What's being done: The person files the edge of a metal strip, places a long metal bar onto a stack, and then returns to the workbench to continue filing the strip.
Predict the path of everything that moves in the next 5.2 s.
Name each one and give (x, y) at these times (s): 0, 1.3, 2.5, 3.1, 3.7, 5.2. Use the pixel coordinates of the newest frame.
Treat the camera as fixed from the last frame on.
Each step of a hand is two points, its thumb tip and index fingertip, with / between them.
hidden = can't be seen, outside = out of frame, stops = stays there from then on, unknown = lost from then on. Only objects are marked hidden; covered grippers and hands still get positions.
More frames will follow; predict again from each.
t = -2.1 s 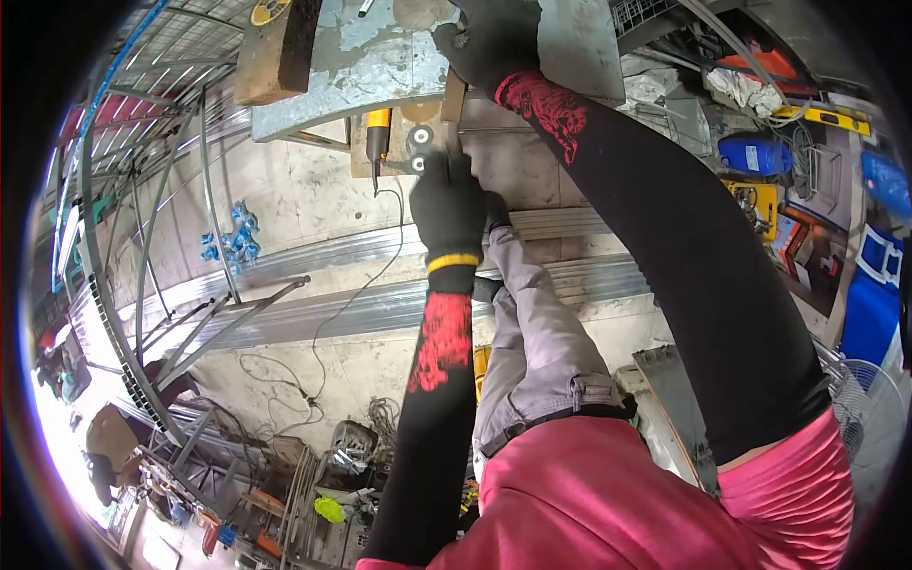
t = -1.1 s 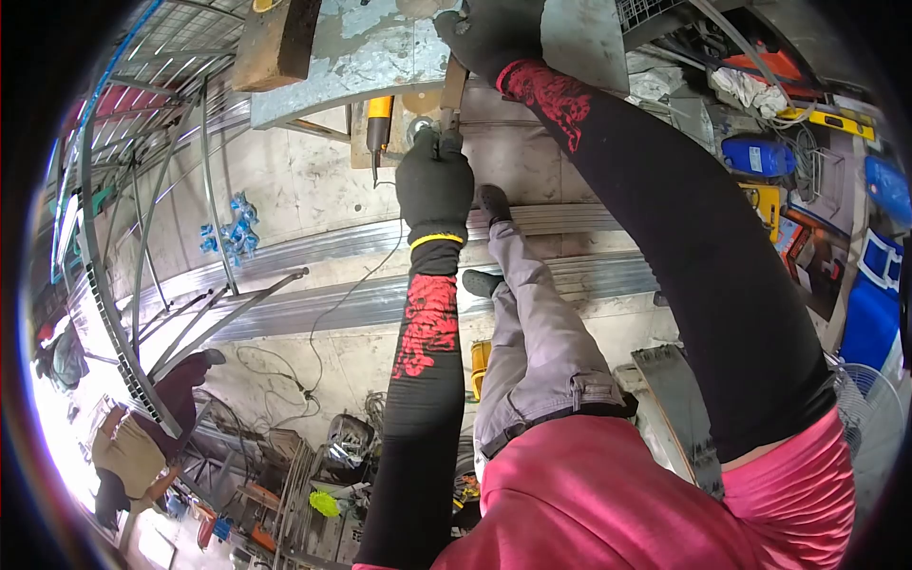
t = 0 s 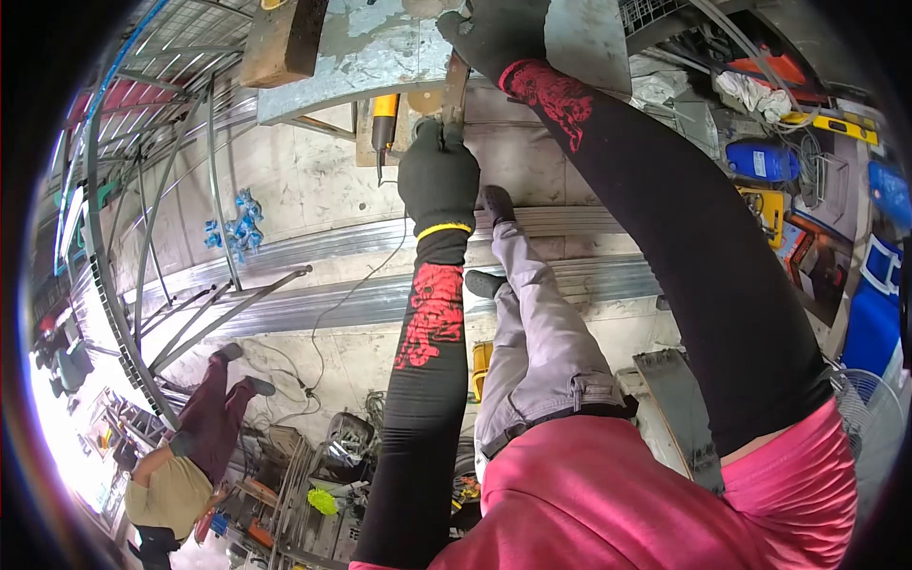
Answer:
small metal hand file: (447, 117) (455, 154) (449, 145) (452, 140) (445, 117) (299, 287)
shiny square steel tube: (457, 78) (458, 73) (458, 78) (472, 11) outside outside
left hand: (455, 128)/(447, 141) (462, 174)/(459, 185) (456, 163)/(451, 173) (459, 162)/(455, 171) (448, 130)/(441, 137) (318, 311)/(313, 314)
right hand: (454, 15)/outside (456, 12)/outside (454, 16)/outside (452, 12)/outside (450, 8)/outside (606, 119)/(646, 98)

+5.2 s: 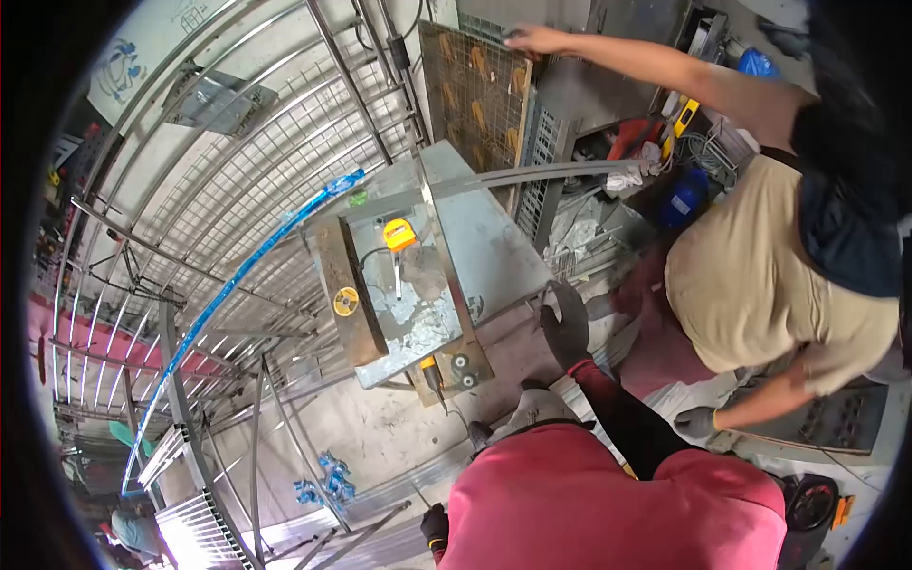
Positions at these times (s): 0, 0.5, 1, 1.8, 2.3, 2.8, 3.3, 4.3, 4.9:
small metal hand file: (420, 494) (404, 490) (451, 517) (383, 335) (428, 300) (435, 305) (440, 299) (335, 310) (339, 318)
shiny square steel tube: (443, 249) (443, 249) (443, 249) (443, 249) (443, 249) (426, 230) (425, 229) (430, 253) (430, 253)
long grey flat metal bar: (492, 178) (492, 178) (477, 186) (476, 206) (461, 220) (472, 249) (501, 267) (507, 296) (483, 344)
left hand: (441, 507)/(438, 510) (423, 498)/(424, 505) (470, 522)/(472, 524) (407, 351)/(398, 352) (447, 316)/(421, 314) (459, 322)/(432, 321) (461, 315)/(434, 314) (349, 325)/(325, 336) (365, 343)/(340, 359)
right hand: (545, 306)/(554, 282) (563, 222)/(568, 190) (561, 179)/(556, 162) (545, 204)/(539, 193) (544, 225)/(535, 215) (554, 264)/(544, 252) (551, 282)/(546, 253) (531, 310)/(541, 282) (514, 361)/(519, 353)

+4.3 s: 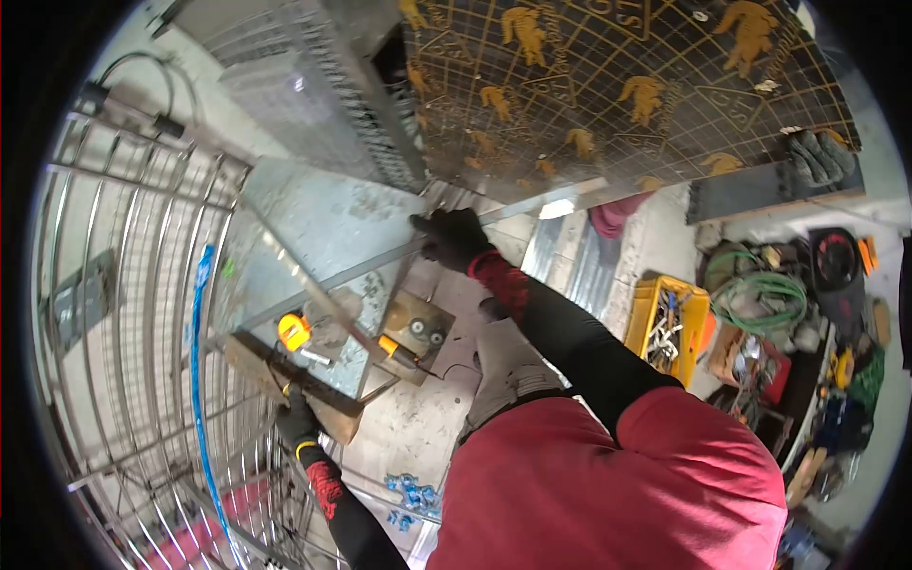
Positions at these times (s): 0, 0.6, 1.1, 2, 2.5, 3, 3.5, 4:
small metal hand file: (276, 380) (282, 386) (288, 390) (288, 390) (286, 384) (291, 385) stops
long grey flat metal bar: (399, 252) (408, 314) (424, 306) (337, 294) (305, 270) (321, 247) (342, 219) (346, 220)
left hand: (294, 385)/(288, 406) (314, 391)/(311, 417) (317, 390)/(317, 408) (309, 392)/(305, 412) (306, 391)/(301, 409) (308, 386)/(305, 407) stops
right hand: (426, 251)/(415, 218) (444, 310)/(443, 300) (445, 308)/(442, 296) (416, 258)/(403, 243) (387, 208)/(377, 198) (384, 201)/(366, 183) (388, 181)/(375, 158) (406, 168)/(392, 147)

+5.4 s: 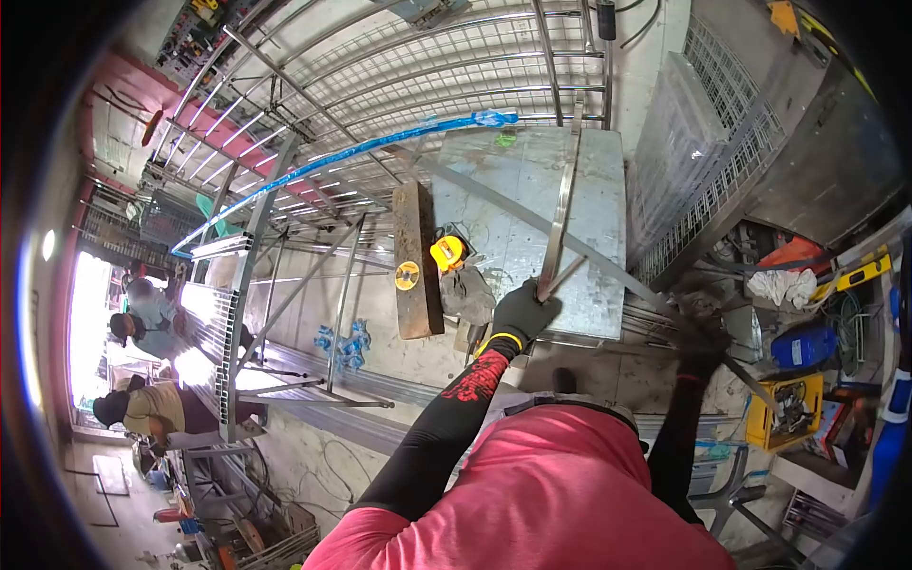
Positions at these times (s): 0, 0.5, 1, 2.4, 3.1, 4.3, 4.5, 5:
small metal hand file: (566, 274) (528, 240) (475, 197) (562, 292) (560, 285) stops
shiny square steel tube: (564, 197) (557, 191) (535, 177) (561, 214) (562, 212) (567, 194) stops
long grey flat metal bar: (591, 255) (687, 280) (815, 281) (811, 327) (785, 162) (765, 100) (771, 100) (777, 101)
left hand: (557, 300)/(541, 292) (533, 286)/(536, 277) (486, 252)/(490, 241) (554, 317)/(537, 301) (557, 314)/(537, 297) (553, 316)/(530, 289) stops
right hand: (696, 324)/(701, 320) (876, 410)/(887, 408) unknown

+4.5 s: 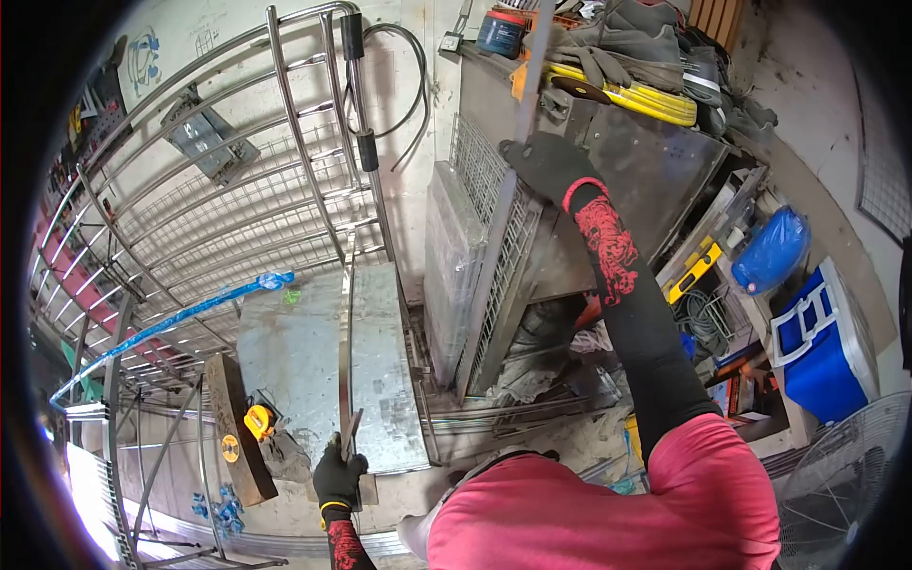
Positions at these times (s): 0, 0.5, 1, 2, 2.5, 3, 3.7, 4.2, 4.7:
small metal hand file: (353, 429) (353, 427) (351, 428) (342, 454) (329, 529) (328, 534) outside outside outside
shiny square steel tube: (346, 342) (344, 340) (343, 342) (341, 374) (342, 406) (342, 420) (312, 542) (206, 531) outside
long grey flat metal bar: (510, 185) (516, 184) (512, 188) (485, 233) (469, 324) hidden hidden hidden hidden
left hand: (359, 459)/(335, 438) (359, 460)/(335, 440) (357, 459)/(335, 441) (348, 468)/(326, 458) (337, 528)/(349, 521) (358, 509)/(358, 507) outside outside outside
right hand: (502, 147)/(530, 159) (514, 167)/(536, 172) (532, 181)/(539, 163) (460, 271)/(472, 242) (435, 362)/(426, 346) (400, 384)/(391, 377) (300, 412)/(303, 439) (191, 548)/(196, 554) outside

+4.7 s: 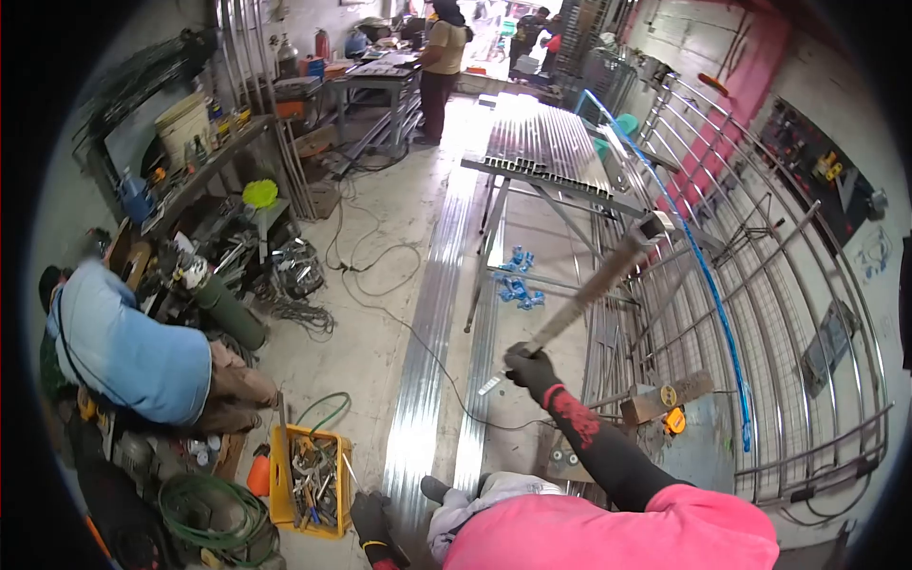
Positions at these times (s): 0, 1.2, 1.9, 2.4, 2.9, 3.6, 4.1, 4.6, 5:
small metal hand file: (352, 476) (370, 284) (447, 191) (419, 235) hidden hidden hidden (422, 242) (436, 258)
shiny square steel tube: (577, 304) (511, 312) (565, 189) (618, 176) (564, 140) hidden hidden hidden hidden
left hand: (376, 495)/(379, 497) (402, 310)/(389, 298) (475, 209)/(476, 217) (419, 241)/(414, 256) (400, 293)/(395, 302) (416, 289)/(411, 297) (420, 260)/(415, 267) (422, 241)/(414, 251) (440, 260)/(437, 274)
right hand: (507, 356)/(510, 358) (513, 337)/(507, 336) (581, 198)/(573, 190) (605, 163)/(608, 166) (562, 134)/(568, 138) (543, 141)/(546, 137) (636, 203)/(638, 203) (649, 214)/(643, 219) (644, 197)/(653, 197)

